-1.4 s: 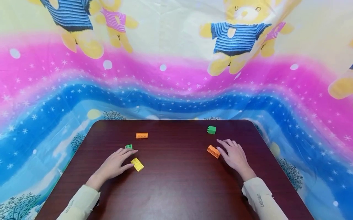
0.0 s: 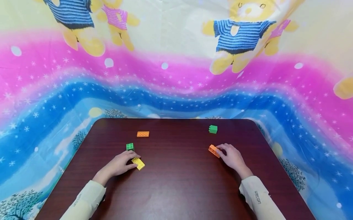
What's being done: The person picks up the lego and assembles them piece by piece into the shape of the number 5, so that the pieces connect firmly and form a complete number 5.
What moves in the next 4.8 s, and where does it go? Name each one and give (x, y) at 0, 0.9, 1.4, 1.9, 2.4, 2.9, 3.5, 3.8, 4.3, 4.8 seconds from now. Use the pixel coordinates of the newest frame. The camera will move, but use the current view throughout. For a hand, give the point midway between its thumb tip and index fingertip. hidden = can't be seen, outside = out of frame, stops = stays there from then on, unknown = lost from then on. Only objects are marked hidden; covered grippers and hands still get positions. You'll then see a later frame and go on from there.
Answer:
flat yellow lego plate: (138, 163) (138, 163) (139, 163) (140, 164) (141, 163) (143, 164) (155, 161) (162, 163) (172, 168) (174, 172)
left hand: (140, 162) (140, 162) (141, 163) (140, 163) (139, 163) (142, 165) (153, 164) (161, 165) (171, 170) (172, 173)
right hand: (219, 150) (218, 150) (219, 131) stops

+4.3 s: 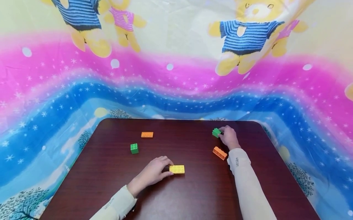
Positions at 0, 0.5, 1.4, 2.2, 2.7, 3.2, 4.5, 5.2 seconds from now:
green square lego brick: (216, 133) (216, 133) (216, 133) (216, 133) (216, 133) (213, 134) (199, 141) (193, 151)
right hand: (221, 132) (221, 132) (221, 132) (220, 133) (218, 132) (215, 133) (200, 140) (196, 151)

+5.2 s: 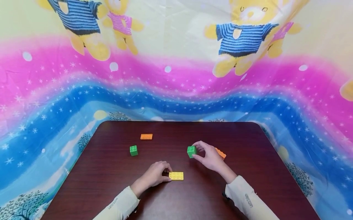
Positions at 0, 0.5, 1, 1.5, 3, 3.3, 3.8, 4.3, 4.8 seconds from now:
green square lego brick: (191, 152) (189, 157) (184, 164) (182, 169) (180, 173) stops
right hand: (194, 152) (190, 158) (185, 166) (183, 171) (181, 175) stops

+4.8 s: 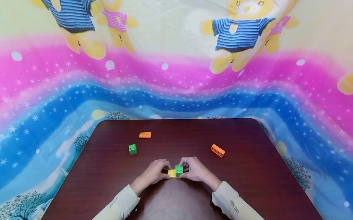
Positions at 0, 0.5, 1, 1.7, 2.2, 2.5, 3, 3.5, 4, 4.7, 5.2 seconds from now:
right hand: (181, 174) (181, 174) (181, 174) (180, 174) (181, 174) (181, 174) (181, 174) (180, 174) (187, 166) (218, 150) (222, 151)

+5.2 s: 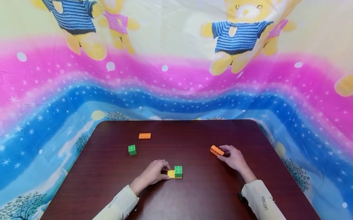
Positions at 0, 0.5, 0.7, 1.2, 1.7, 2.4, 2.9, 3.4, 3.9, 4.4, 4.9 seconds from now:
thick orange lego brick: (217, 151) (216, 152) (216, 152) (215, 152) (214, 152) (201, 153) (191, 158) (181, 164) (177, 167) stops
right hand: (221, 152) (221, 150) (221, 151) (220, 154) (218, 153) (205, 155) (194, 160) (184, 166) (179, 169) stops

